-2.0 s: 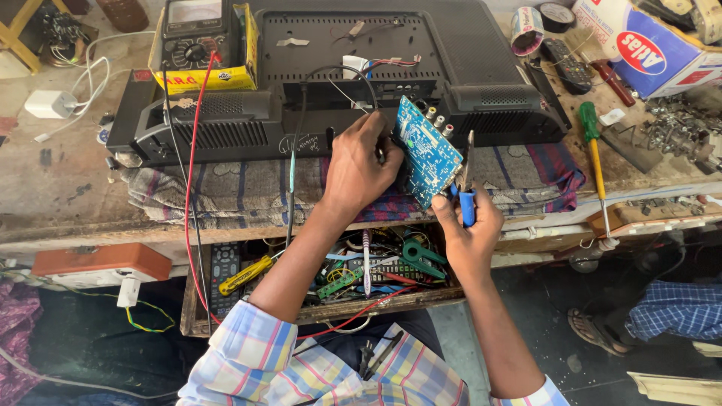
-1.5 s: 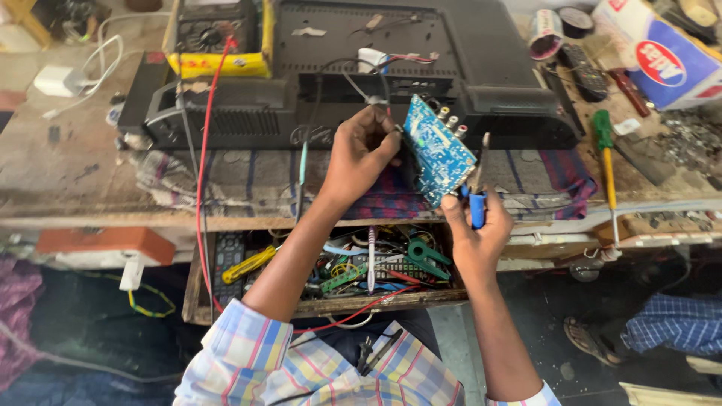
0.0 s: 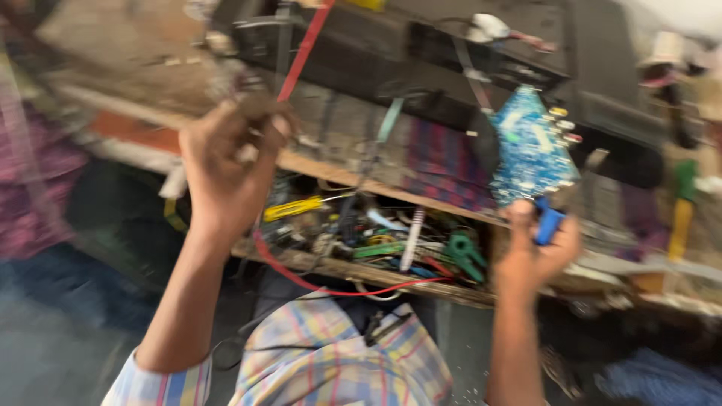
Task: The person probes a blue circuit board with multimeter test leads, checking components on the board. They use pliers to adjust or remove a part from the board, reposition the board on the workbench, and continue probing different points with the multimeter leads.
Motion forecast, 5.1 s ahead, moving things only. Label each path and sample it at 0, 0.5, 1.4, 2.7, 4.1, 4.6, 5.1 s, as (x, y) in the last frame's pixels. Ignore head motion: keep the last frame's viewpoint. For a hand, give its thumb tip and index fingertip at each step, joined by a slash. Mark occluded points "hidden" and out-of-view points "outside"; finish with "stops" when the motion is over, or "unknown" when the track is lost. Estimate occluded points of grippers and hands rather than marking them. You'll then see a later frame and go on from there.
blue circuit board: (530, 149) (587, 126) (597, 123) (593, 132) (595, 134) (593, 133) (575, 136)
blue-handled pliers: (551, 217) (617, 185) (641, 173) (638, 183) (652, 183) (653, 180) (646, 192)
black plastic insulating sheet: (483, 147) (494, 144) (478, 129) (472, 134) (470, 138) (468, 138) (475, 145)
left hand: (279, 122)/(287, 125) (511, 180)/(480, 88) (446, 113)/(444, 84) (441, 113)/(440, 89) (437, 119)/(438, 94) (445, 123)/(444, 102) (451, 133)/(448, 142)
right hand: (520, 203)/(537, 208) (574, 181)/(590, 179) (602, 176)/(612, 170) (600, 185)/(609, 177) (600, 192)/(617, 177) (597, 191)/(615, 178) (591, 188)/(614, 181)

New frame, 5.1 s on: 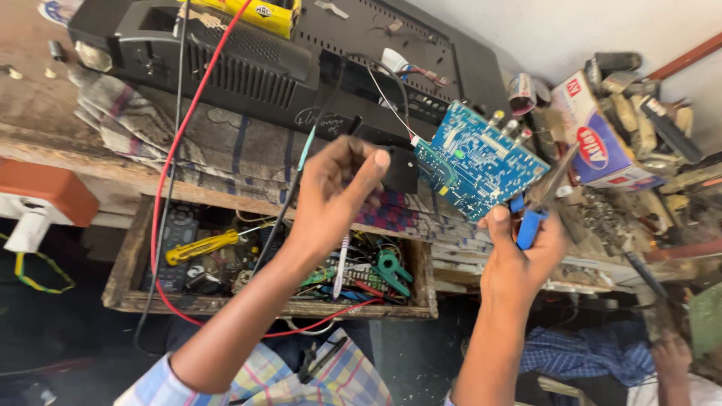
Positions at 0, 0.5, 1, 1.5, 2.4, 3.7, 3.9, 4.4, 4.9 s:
blue circuit board: (481, 161) (335, 221) (321, 223) (313, 222) (392, 208) (391, 223) (398, 225) (396, 223) (392, 213)
blue-handled pliers: (536, 206) (336, 294) (460, 228) (494, 232) stops
black plastic insulating sheet: (399, 169) (376, 171) (383, 172) (382, 172) (457, 148) (441, 152) (441, 154) (439, 150) (432, 140)
left hand: (379, 160)/(376, 168) (286, 207)/(298, 206) (274, 217)/(281, 209) (267, 215)/(266, 194) (328, 214)/(350, 196) (338, 237)/(335, 237) (333, 235)/(335, 258) (332, 241)/(341, 254) (353, 241)/(351, 235)
right hand: (497, 205)/(512, 198) (361, 280)/(357, 257) (445, 236)/(468, 217) (478, 242)/(498, 222) (484, 243)/(479, 222) (463, 252)/(461, 233) (473, 248)/(467, 230) (477, 239)/(467, 225) (413, 215)/(440, 217)

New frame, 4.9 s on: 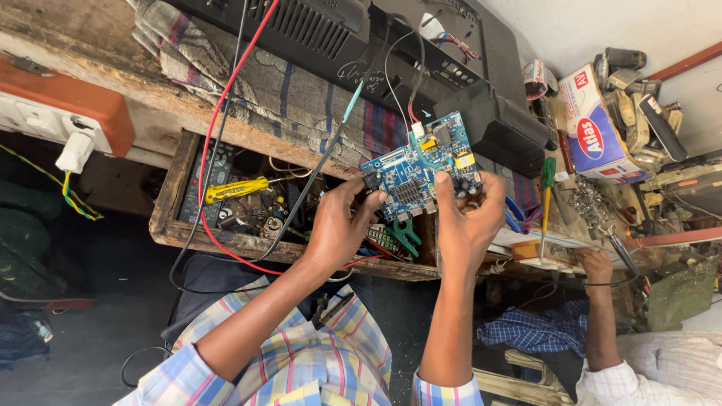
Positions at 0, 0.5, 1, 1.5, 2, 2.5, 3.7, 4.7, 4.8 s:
blue circuit board: (422, 171) (427, 167) (421, 174) (410, 170) (405, 165) (403, 166) (409, 165) stops
black plastic insulating sheet: (469, 107) (473, 98) (475, 107) (454, 125) hidden hidden (450, 98) stops
left hand: (386, 193)/(381, 189) (386, 193)/(380, 193) (364, 181)/(369, 203) (334, 172)/(345, 211) (333, 168)/(346, 206) (328, 167)/(341, 209) (348, 175)/(354, 210) stops
right hand: (441, 175)/(464, 180) (455, 181)/(476, 179) (477, 180)/(480, 177) (475, 167)/(475, 174) (468, 140)/(486, 184) (463, 147)/(474, 177) (468, 173)/(466, 158) (467, 181)/(469, 157) (467, 181)/(469, 158)

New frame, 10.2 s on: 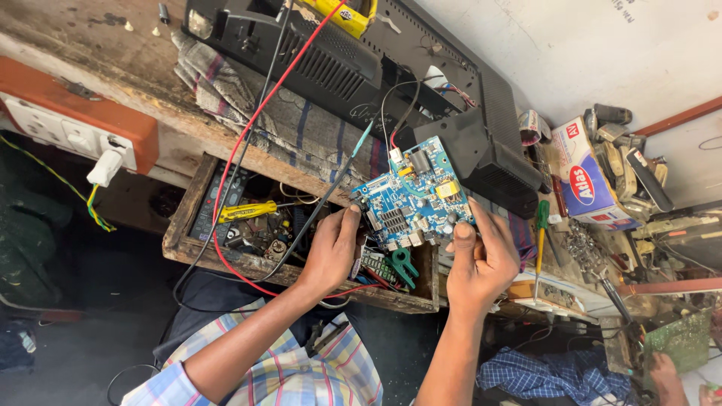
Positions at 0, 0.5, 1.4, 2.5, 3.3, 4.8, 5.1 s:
blue circuit board: (412, 197) (413, 200) (375, 216) stops
red multimeter probe: (379, 280) (379, 280) (379, 280) (379, 280) hidden (432, 290) (443, 273)
black multimeter probe: (331, 337) (331, 337) (331, 337) (331, 337) (335, 338) (378, 218) (423, 175)
black plastic insulating sheet: (457, 135) (459, 141) (427, 181) hidden (432, 190) stops
left hand: (353, 205)/(358, 239) (356, 206)/(357, 237) (350, 246)/(321, 203) (277, 347)/(295, 329) (328, 340)/(332, 323) (377, 259)/(379, 241) (422, 176)/(406, 141)
right hand: (460, 221)/(470, 199) (461, 225)/(468, 201) (411, 243)/(420, 230) (412, 327)/(411, 310) (383, 299)/(385, 278) (424, 328)/(421, 284) (427, 279)/(440, 265)

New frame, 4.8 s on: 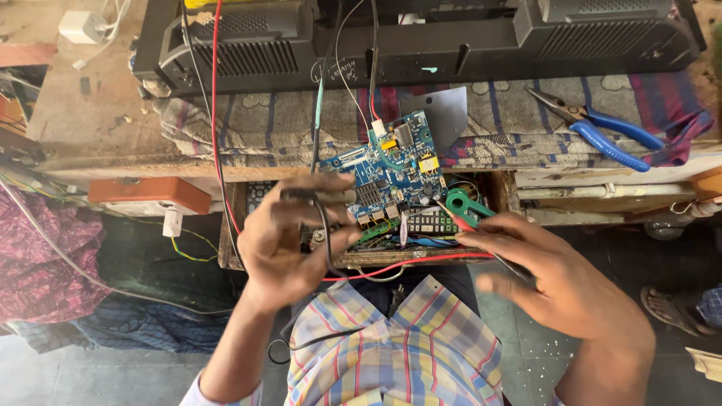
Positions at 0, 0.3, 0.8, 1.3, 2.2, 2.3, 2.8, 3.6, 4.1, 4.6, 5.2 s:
red multimeter probe: (479, 239) (483, 216) (492, 193) (494, 175) (498, 170) (498, 167) (483, 176) (454, 172) (451, 172) (437, 178) (434, 171)
black multimeter probe: (318, 196) (347, 123) (388, 60) outside outside outside (309, 23) (402, 41) stops
left hand: (353, 235)/(331, 221) (349, 124)/(321, 90) (414, 85)/(423, 72) outside outside outside (337, 37)/(351, 33) (423, 83)/(415, 72) (425, 84)/(418, 73) (425, 80)/(416, 81) (425, 81)/(413, 78)
right hand: (484, 287)/(465, 234) (466, 227)/(477, 206) (478, 185)/(490, 170) (467, 154)/(478, 140) (471, 151)/(474, 138) (472, 151)/(474, 139) (455, 157)/(468, 142) (429, 154)/(437, 140) (426, 155)/(434, 139) (417, 152)/(422, 138) (418, 151)/(421, 136)

